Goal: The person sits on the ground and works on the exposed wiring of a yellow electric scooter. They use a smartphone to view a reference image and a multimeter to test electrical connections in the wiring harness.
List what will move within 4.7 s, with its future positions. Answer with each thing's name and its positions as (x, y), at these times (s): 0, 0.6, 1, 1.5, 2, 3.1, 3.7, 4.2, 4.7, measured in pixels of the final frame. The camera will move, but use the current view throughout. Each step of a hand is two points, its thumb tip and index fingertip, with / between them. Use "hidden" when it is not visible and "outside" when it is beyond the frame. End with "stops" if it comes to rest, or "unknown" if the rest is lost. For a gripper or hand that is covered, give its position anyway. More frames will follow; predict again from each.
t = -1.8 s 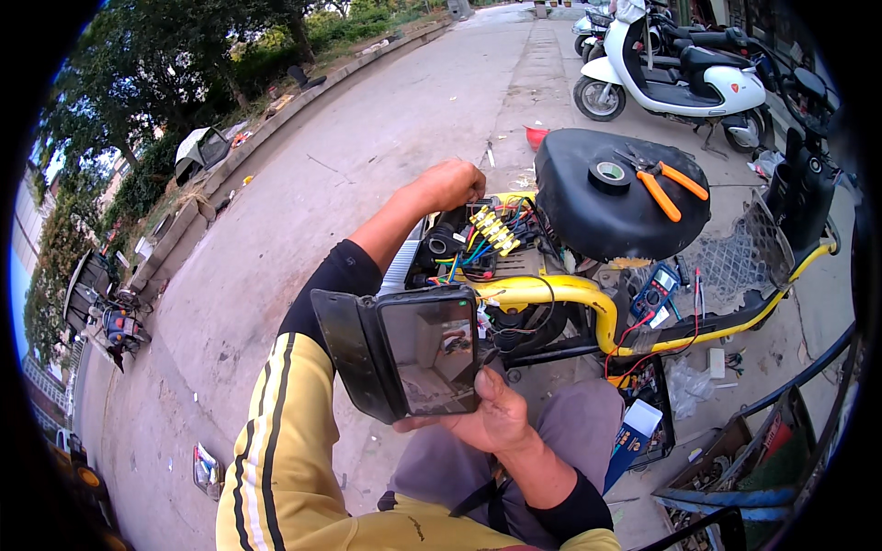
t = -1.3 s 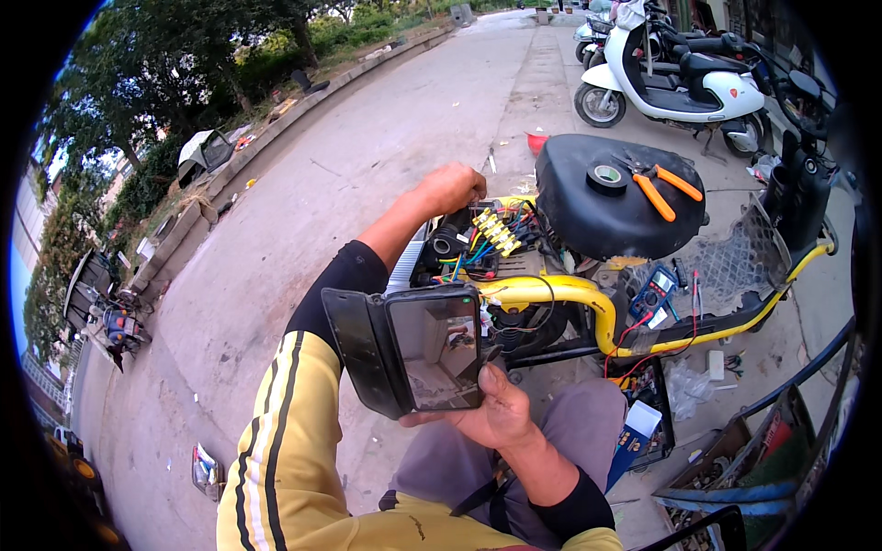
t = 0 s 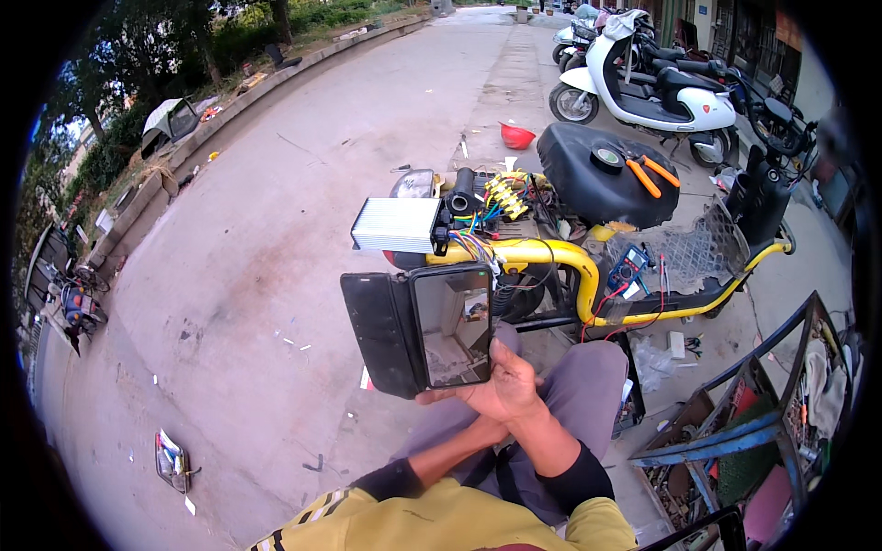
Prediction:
smartphone in black flip case: (420, 329) (457, 382) (427, 384) (425, 383) (444, 382) (473, 364) (474, 314) (459, 280) (452, 263)
thin orange controller wire: hidden hidden hidden hidden (474, 253) (488, 225) (465, 204) (469, 194) (477, 191)
left hand: (525, 397)/(532, 383) (545, 401)/(553, 399) (552, 408)/(560, 407) (468, 303)/(462, 290) (483, 266)/(477, 256) (481, 225)/(480, 217) (466, 191)/(466, 187) (471, 190)/(470, 190) (477, 189)/(475, 189)
right hand: (498, 339)/(448, 323) (517, 408)/(485, 374) (498, 409)/(450, 384) (496, 404)/(445, 377) (514, 404)/(464, 377) (536, 389)/(487, 363) (543, 332)/(497, 310) (522, 293)/(478, 274) (512, 279)/(471, 260)

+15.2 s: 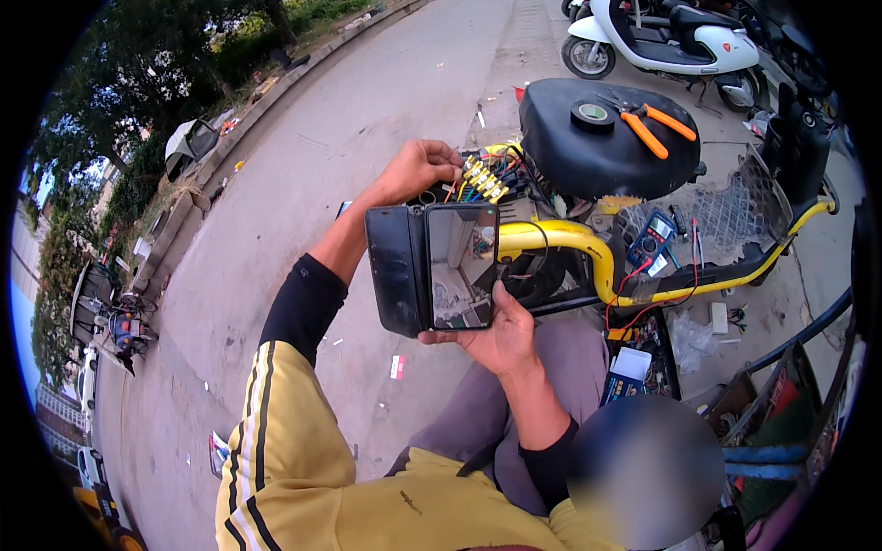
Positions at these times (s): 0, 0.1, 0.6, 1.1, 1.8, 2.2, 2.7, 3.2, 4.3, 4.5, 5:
smartphone in black flip case: (433, 269) (432, 268) hidden hidden (428, 274) (425, 275) (427, 275) (428, 284) (476, 338) (476, 336) (467, 357)
thin orange controller wire: (453, 189) (452, 188) (452, 189) (450, 189) (446, 190) (443, 182) (444, 180) (436, 189) (428, 202) stops

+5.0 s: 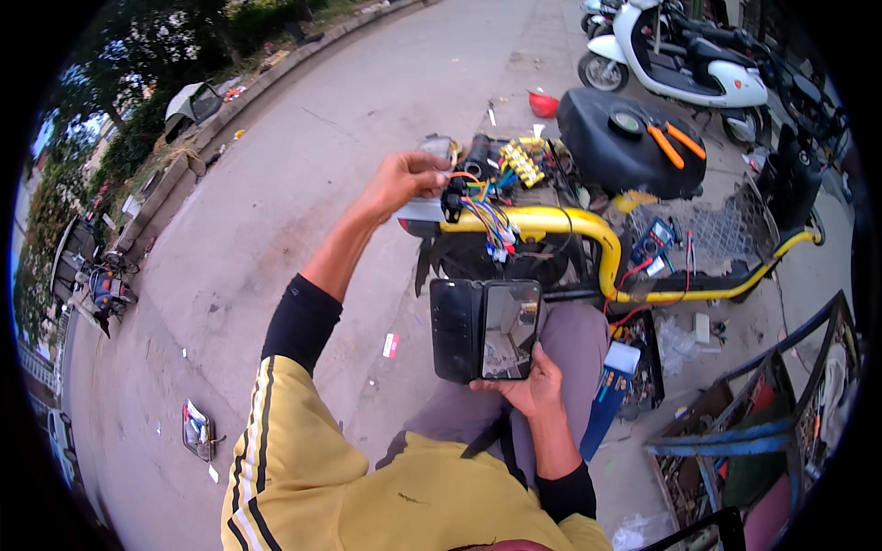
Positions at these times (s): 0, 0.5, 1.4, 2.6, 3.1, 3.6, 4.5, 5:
smartphone in black flip case: (485, 329) (501, 349) (496, 390) stops
thin orange controller wire: (467, 175) (467, 180) (450, 184) (467, 157) (463, 166) (460, 174) stops
right hand: (539, 340)/(504, 325) (549, 366)/(521, 350) (466, 208)/(464, 189) (476, 165)/(483, 164) (471, 170)/(474, 165) (463, 178)/(468, 173) stops

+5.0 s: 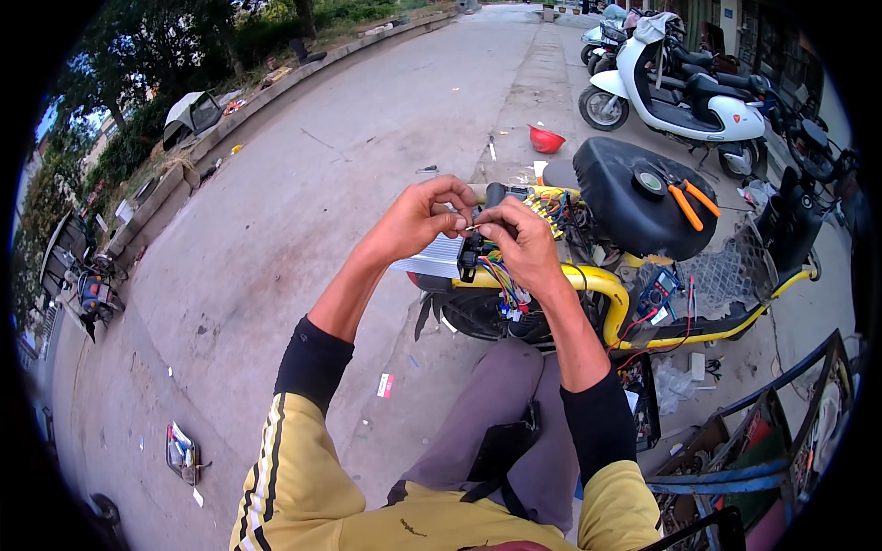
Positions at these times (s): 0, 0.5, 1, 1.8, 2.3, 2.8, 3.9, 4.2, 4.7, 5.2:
smartphone in black flip case: (506, 445) (506, 445) (506, 445) (506, 445) (506, 445) (506, 445) (515, 447) (499, 446) (486, 431) (484, 430)
thin orange controller wire: (474, 227) (480, 219) (480, 217) (480, 214) (478, 219) (489, 227) stops
left hand: (464, 221)/(470, 204) (475, 218)/(473, 206) (473, 220)/(469, 204) (471, 211)/(471, 216) (471, 216)/(463, 221) (458, 222)/(451, 222) (507, 449)/(503, 437) (485, 435)/(474, 424) (456, 447)/(480, 404) (494, 495)/(497, 406)
right hand: (485, 229)/(484, 223) (484, 220)/(491, 217) (484, 209)/(491, 208) (483, 221)/(490, 222) (484, 222)/(490, 222) (574, 269)/(574, 262) (551, 435)/(556, 417) (583, 441)/(530, 413) (530, 435)/(485, 422) (519, 435)/(515, 371)

